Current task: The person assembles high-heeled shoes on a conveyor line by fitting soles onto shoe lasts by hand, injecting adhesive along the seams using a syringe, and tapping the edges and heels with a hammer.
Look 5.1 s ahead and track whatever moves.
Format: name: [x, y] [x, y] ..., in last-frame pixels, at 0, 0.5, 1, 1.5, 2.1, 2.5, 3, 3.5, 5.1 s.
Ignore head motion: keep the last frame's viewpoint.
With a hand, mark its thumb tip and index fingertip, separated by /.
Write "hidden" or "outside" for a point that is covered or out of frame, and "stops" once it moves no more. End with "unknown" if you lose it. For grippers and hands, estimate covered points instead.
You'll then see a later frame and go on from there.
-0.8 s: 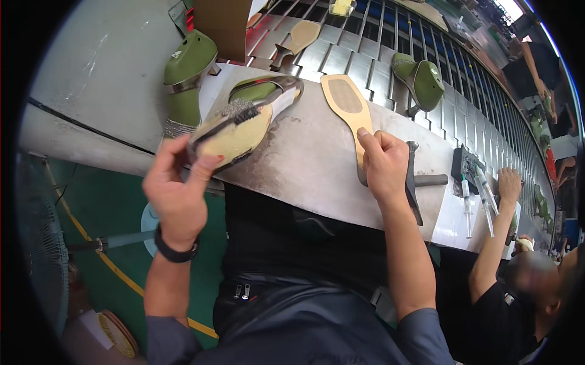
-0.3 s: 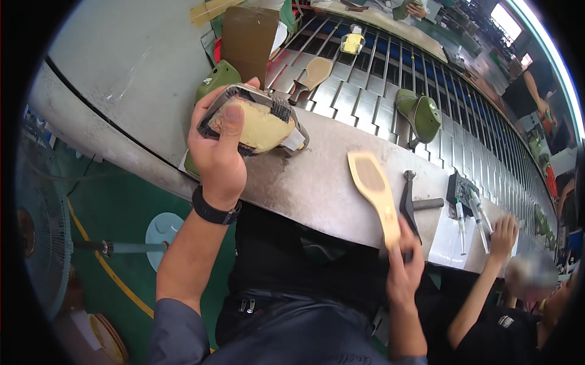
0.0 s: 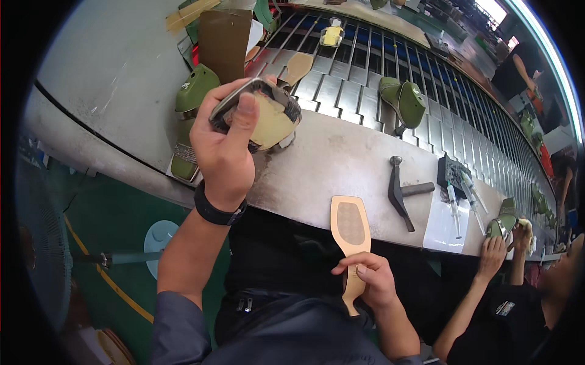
sandal on green last: [261, 117] [278, 155] [269, 153] [280, 142] [329, 180] [317, 194] [322, 204] [319, 205] [318, 171]
tan outsole with heel: [352, 245] [411, 333] [385, 346] [376, 247] [354, 246] [328, 233] [325, 230] [321, 226] [352, 176]
left hand: [247, 91]/[251, 78] [265, 96]/[275, 91] [247, 96]/[265, 79] [256, 92]/[269, 71] [334, 167]/[350, 125] [297, 247]/[342, 158] [326, 251]/[343, 169] [322, 235]/[339, 169] [326, 112]/[362, 102]
right hand: [358, 268]/[341, 260] outside/[460, 352] outside/[439, 354] [380, 261]/[404, 239] [348, 260]/[327, 245] [329, 242]/[313, 249] [330, 239]/[311, 236] [328, 237]/[311, 243] [368, 174]/[337, 176]

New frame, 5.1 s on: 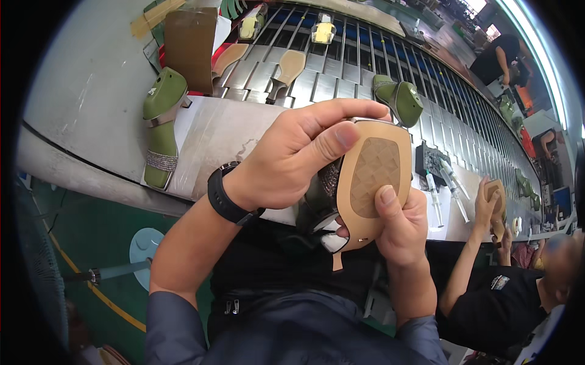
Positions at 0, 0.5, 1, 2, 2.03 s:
sandal on green last: [334, 182] [326, 179] [289, 218] [234, 204] [234, 205]
tan outsole with heel: [370, 187] [359, 189] [305, 241] [222, 232] [225, 233]
left hand: [354, 123]/[378, 108] [340, 182]/[361, 112] [275, 262]/[295, 182] [215, 187]/[199, 175] [210, 183]/[193, 171]
right hand: [385, 184]/[349, 185] [369, 189]/[341, 189] [320, 252]/[321, 248] [250, 250]/[266, 244] [251, 247]/[268, 243]

